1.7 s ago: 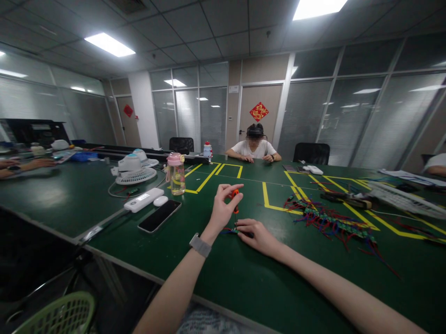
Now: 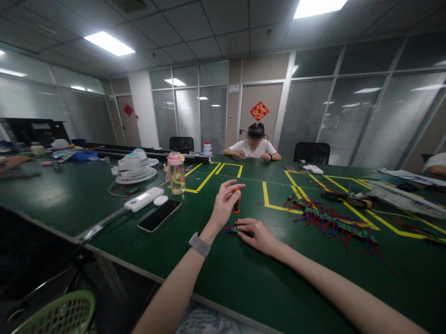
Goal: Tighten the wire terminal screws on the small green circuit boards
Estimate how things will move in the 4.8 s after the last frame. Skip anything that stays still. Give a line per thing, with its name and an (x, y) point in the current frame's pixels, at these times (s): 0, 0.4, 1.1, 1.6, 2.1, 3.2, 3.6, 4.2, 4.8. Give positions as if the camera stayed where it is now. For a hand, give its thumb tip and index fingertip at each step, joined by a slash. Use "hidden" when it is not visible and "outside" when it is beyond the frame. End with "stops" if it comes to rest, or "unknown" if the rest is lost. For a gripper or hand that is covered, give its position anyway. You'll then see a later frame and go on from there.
left hand: (239, 193)/(244, 187) (237, 190)/(242, 182) (234, 189)/(241, 182) (236, 191)/(241, 188) (238, 192)/(240, 184) (238, 191)/(240, 185) (235, 190)/(237, 181) (234, 189)/(238, 179) (231, 188)/(238, 181)

